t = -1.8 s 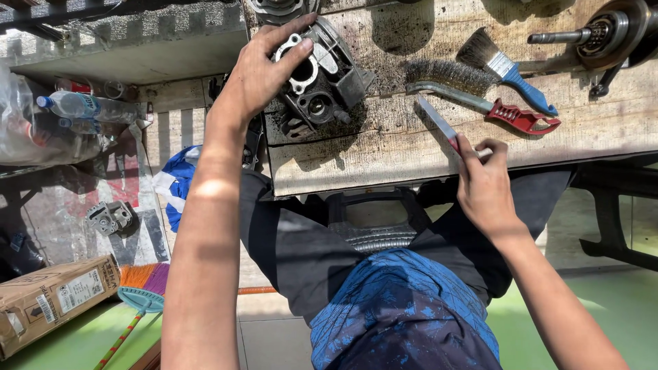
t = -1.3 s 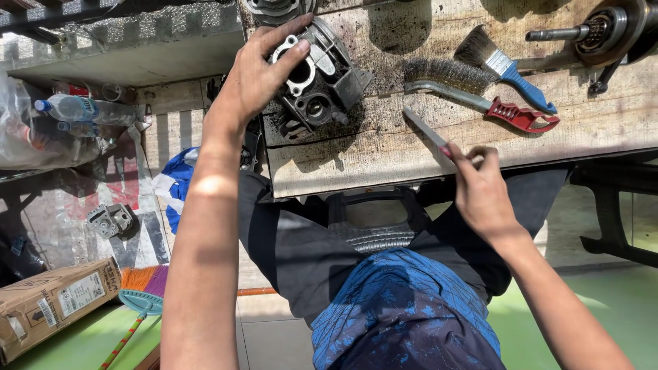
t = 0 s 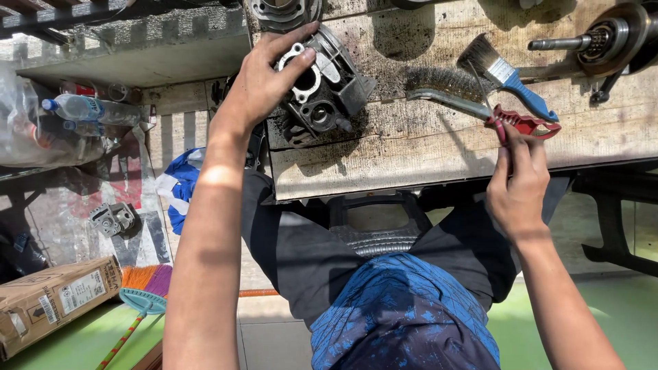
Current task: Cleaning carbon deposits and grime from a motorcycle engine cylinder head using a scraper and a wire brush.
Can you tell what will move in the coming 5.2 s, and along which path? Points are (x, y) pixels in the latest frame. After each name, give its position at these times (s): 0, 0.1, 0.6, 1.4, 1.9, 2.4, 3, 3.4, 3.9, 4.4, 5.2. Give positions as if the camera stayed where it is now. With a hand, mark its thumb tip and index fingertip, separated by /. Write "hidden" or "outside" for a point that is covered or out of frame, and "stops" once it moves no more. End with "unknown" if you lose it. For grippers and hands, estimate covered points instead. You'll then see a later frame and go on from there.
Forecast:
red-handled scraper knife: (493, 116) (467, 129) (404, 152) (380, 156) (374, 142) (387, 162) (374, 138) (368, 150) (361, 135) stops
right hand: (501, 154)/(503, 125) (488, 156)/(484, 127) (430, 175)/(426, 147) (399, 193)/(391, 160) (393, 182)/(388, 147) (410, 194)/(401, 159) (403, 178)/(390, 139) (402, 186)/(387, 143) (400, 187)/(379, 135) (397, 194)/(374, 140) (404, 182)/(379, 135)

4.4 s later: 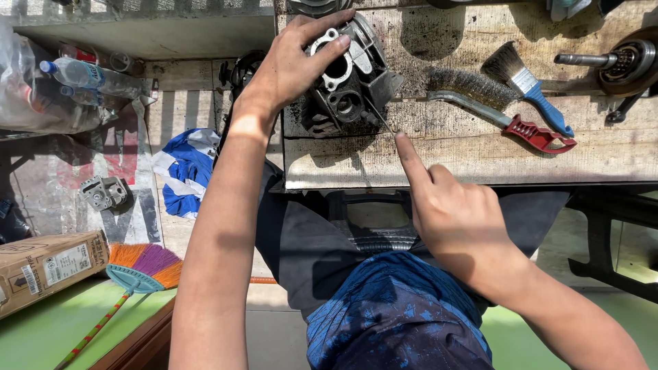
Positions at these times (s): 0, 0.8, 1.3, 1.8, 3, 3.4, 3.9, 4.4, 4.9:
red-handled scraper knife: (389, 126) (392, 127) (395, 121) (389, 125) (391, 125) (412, 129) (405, 134) (416, 157) (400, 142)
right hand: (423, 188)/(408, 131) (433, 177)/(416, 125) (427, 170)/(417, 116) (426, 179)/(412, 121) (436, 187)/(413, 128) (443, 160)/(431, 130) (438, 169)/(426, 128) (445, 181)/(438, 136) (432, 169)/(425, 131)

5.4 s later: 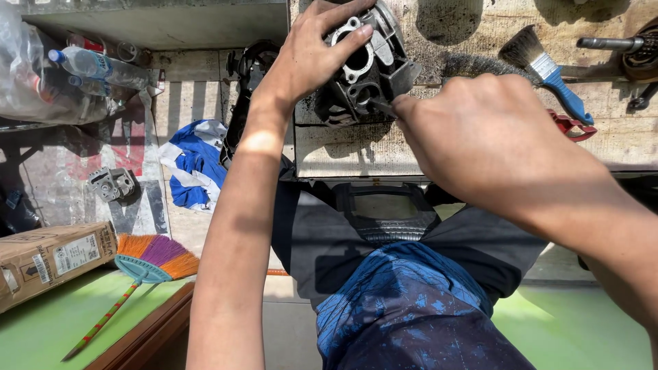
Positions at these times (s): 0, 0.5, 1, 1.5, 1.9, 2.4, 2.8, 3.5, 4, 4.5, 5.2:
red-handled scraper knife: (387, 108) (396, 112) (412, 110) (414, 113) (404, 96) (396, 109) (373, 108) (390, 104) (383, 103) (389, 108) (391, 108)
left hand: (370, 31)/(366, 2) (367, 32)/(364, 4) (368, 32)/(357, 7) (366, 30)/(352, 9) (363, 34)/(348, 12) (364, 36)/(347, 13) (364, 34)/(347, 12) (363, 34)/(351, 11) (362, 36)/(353, 10) (363, 35)/(350, 11) (362, 36)/(356, 8)
right hand: (420, 119)/(430, 119) (428, 116)/(421, 101) (443, 117)/(434, 98) (444, 119)/(434, 101) (442, 105)/(425, 84) (437, 106)/(421, 94) (432, 116)/(411, 114) (440, 103)/(416, 96) (426, 103)/(408, 94) (432, 106)/(414, 94) (435, 110)/(417, 102)

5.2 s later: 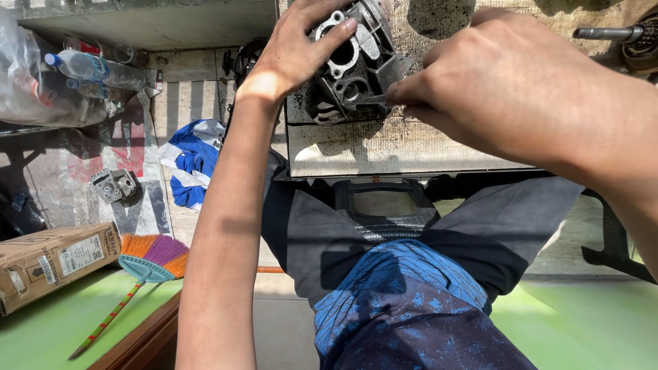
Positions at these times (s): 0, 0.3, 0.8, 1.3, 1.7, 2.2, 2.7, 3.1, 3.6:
red-handled scraper knife: (380, 100) (378, 97) (382, 94) (387, 82) (388, 94) (391, 86) (392, 79) (390, 87) (381, 93)
right hand: (425, 100)/(407, 93) (422, 102)/(400, 90) (431, 92)/(406, 82) (434, 84)/(410, 76) (435, 90)/(415, 79) (440, 92)/(412, 80) (436, 86)/(412, 75) (439, 90)/(415, 81) (426, 104)/(407, 96)

